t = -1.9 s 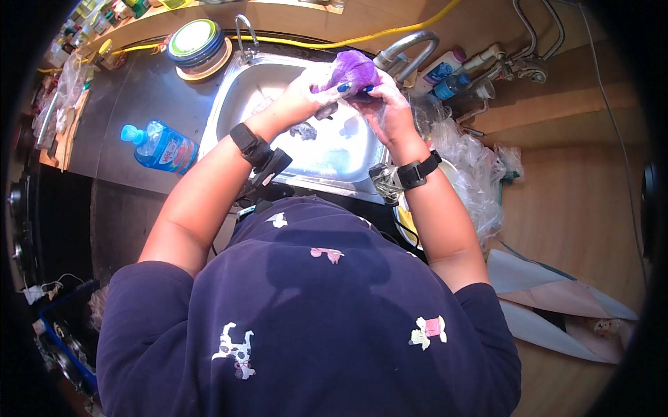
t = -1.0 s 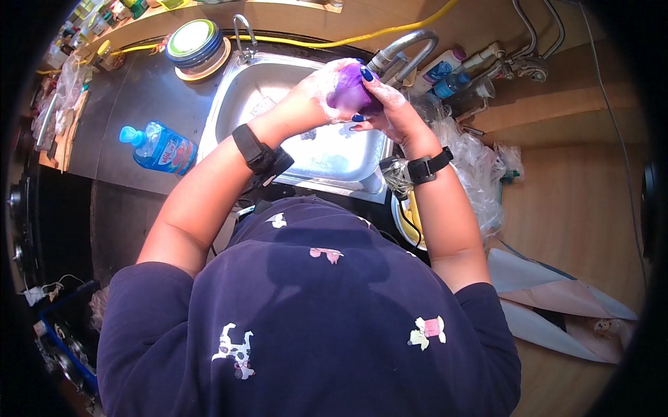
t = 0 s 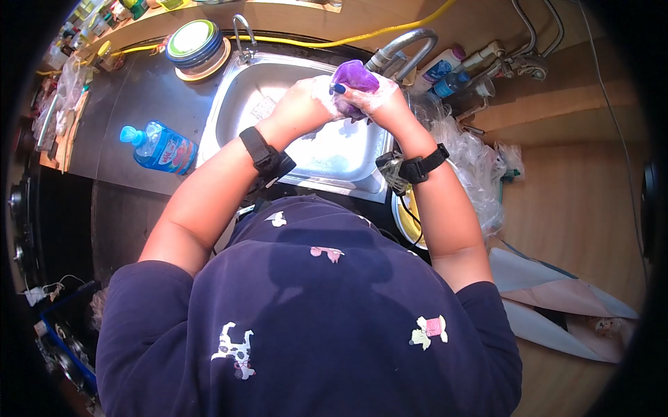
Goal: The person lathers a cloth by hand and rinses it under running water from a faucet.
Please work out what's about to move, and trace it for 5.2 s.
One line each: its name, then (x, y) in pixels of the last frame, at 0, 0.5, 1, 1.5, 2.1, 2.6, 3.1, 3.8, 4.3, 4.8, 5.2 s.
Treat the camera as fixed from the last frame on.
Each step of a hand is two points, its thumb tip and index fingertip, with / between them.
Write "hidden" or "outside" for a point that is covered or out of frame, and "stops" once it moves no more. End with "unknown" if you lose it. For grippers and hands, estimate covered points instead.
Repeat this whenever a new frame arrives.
purple cloth: (354, 83) (348, 86) (335, 81) (332, 80) (346, 72) (352, 90) (348, 71) (343, 89) (350, 86) (338, 90) (344, 94)
left hand: (349, 109)/(344, 94) (340, 103)/(331, 68) (328, 77)/(340, 75) (322, 64)/(332, 62) (333, 91)/(324, 52) (355, 99)/(353, 76) (339, 72)/(344, 73) (349, 92)/(349, 84) (319, 79)/(319, 75) (322, 48)/(331, 56) (345, 68)/(351, 75)
right hand: (341, 93)/(345, 82) (365, 75)/(356, 75) (337, 104)/(346, 77) (322, 115)/(336, 80) (364, 74)/(361, 63) (362, 72)/(359, 60) (345, 81)/(346, 86) (336, 86)/(341, 85) (381, 72)/(379, 64) (353, 78)/(349, 71) (344, 74)/(341, 77)

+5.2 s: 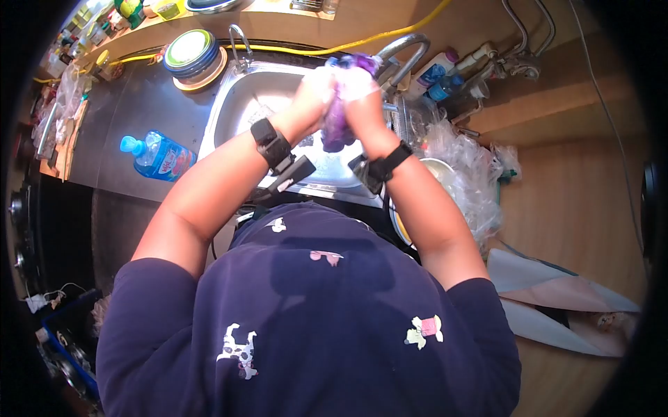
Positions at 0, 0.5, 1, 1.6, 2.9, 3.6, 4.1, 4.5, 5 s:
purple cloth: (338, 102) (331, 95) (324, 109) (334, 103) (328, 108) (326, 108) (349, 114) (341, 102) (325, 121)
left hand: (339, 76)/(344, 83) (308, 62)/(321, 65) (308, 71)/(314, 76) (296, 88)/(304, 88) (319, 83)/(327, 89) (304, 84)/(317, 86) (303, 132)/(311, 126) (303, 86)/(320, 91) (313, 87)/(327, 99)
right hand: (337, 82)/(335, 86) (361, 81)/(348, 73) (360, 78)/(351, 73) (365, 88)/(371, 72) (369, 132)/(362, 116) (361, 121)/(348, 104) (386, 76)/(376, 74) (365, 101)/(366, 71) (350, 111)/(339, 107)

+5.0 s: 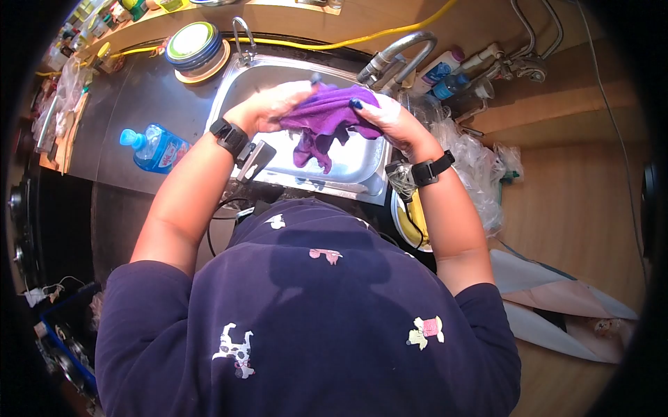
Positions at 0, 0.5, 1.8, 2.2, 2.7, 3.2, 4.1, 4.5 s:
purple cloth: (329, 117) (335, 104) (336, 106) (332, 109) (327, 103) (338, 91) (322, 112) (325, 110)
left hand: (318, 82)/(331, 95) (323, 73)/(338, 80) (329, 123)/(337, 101) (318, 97)/(324, 103) (316, 80)/(323, 84) (319, 62)/(338, 64) (336, 73)/(339, 79) (326, 80)/(333, 86)
right hand: (354, 107)/(344, 103) (343, 103)/(339, 93) (361, 84)/(353, 75) (356, 99)/(354, 88) (349, 107)/(340, 98) (331, 121)/(324, 116) (333, 96)/(330, 101) (338, 112)/(335, 113)

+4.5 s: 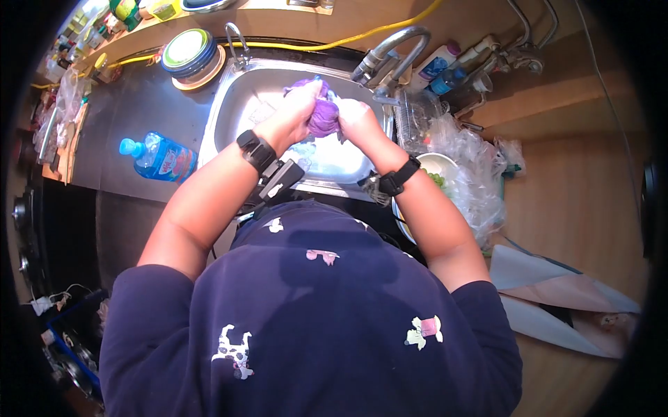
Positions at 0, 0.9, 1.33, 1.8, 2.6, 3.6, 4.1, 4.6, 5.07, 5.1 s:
purple cloth: (319, 112) (344, 96) (326, 113) (288, 106) (325, 103) (349, 97) (338, 98) (326, 99) stops
left hand: (319, 81)/(326, 87) (336, 83)/(346, 88) (320, 101)/(331, 103) (279, 90)/(287, 92) (321, 88)/(332, 96) (349, 81)/(356, 85) (325, 86)/(336, 99) (316, 85)/(323, 88) (325, 75)/(335, 80) (326, 75)/(335, 81)
right hand: (332, 112)/(330, 114) (386, 116)/(389, 105) (354, 97)/(349, 98) (330, 81)/(335, 88) (345, 97)/(339, 96) (336, 111)/(336, 102) (344, 91)/(334, 91) (343, 101)/(339, 98) (321, 121)/(326, 96) (319, 122)/(321, 99)

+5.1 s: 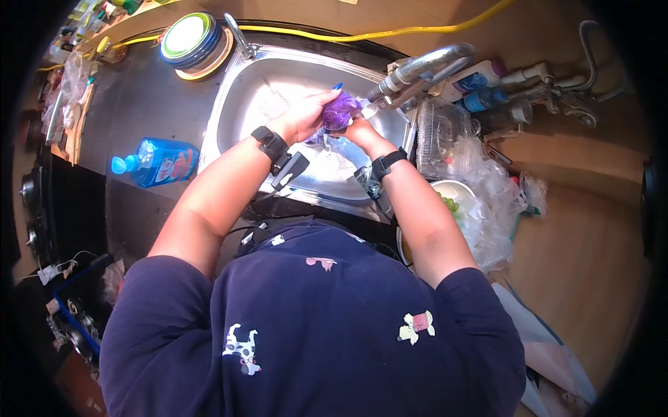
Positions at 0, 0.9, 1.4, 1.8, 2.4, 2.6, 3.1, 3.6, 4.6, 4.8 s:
purple cloth: (338, 113) (346, 123) (348, 124) (342, 125) (348, 125) (352, 119) (345, 113) (348, 112) (338, 128) (336, 126)
left hand: (338, 89)/(349, 96) (327, 99)/(337, 104) (338, 99)/(350, 110) (335, 102)/(342, 114) (344, 106)/(356, 116) (345, 104)/(355, 106) (351, 137)/(355, 115) (355, 137)/(356, 122) (346, 138)/(348, 134) (350, 147)/(351, 142)
right hand: (329, 135)/(335, 106) (368, 113)/(355, 112) (370, 110)/(353, 110) (364, 101)/(350, 103) (360, 105)/(350, 106) (368, 103)/(355, 102) (360, 106)/(351, 100) (354, 106)/(348, 99) (354, 134)/(337, 108) (349, 133)/(332, 113)

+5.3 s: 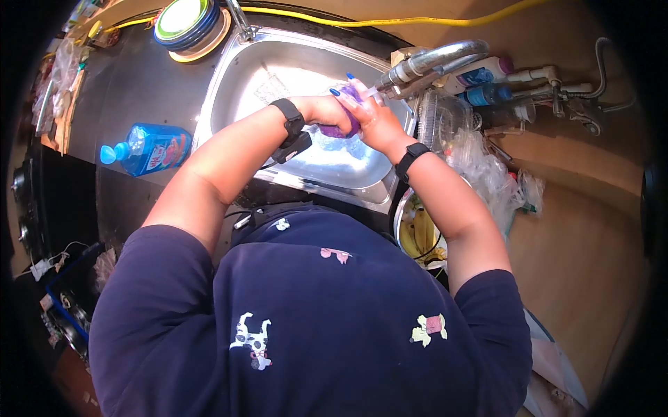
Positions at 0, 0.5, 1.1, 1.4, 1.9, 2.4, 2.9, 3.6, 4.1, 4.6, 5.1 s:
purple cloth: (343, 112) (346, 114) (349, 112) (350, 110) (328, 98) (362, 101) (345, 95) (350, 109) (339, 119) (337, 111) (335, 104)
left hand: (346, 133)/(349, 129) (347, 131)/(348, 123) (354, 123)/(349, 113) (347, 117)/(344, 107) (328, 101)/(324, 87) (346, 101)/(353, 75) (342, 94)/(354, 102) (347, 124)/(353, 104) (327, 127)/(338, 121) (326, 106)/(331, 105) (319, 89)/(332, 97)
right hand: (358, 119)/(338, 100) (350, 117)/(342, 96) (349, 116)/(353, 112) (345, 119)/(348, 113) (329, 104)/(334, 89) (355, 110)/(358, 105) (353, 89)/(340, 108) (372, 102)/(356, 112) (368, 99)/(352, 104) (375, 95)/(354, 101) (371, 95)/(357, 99)

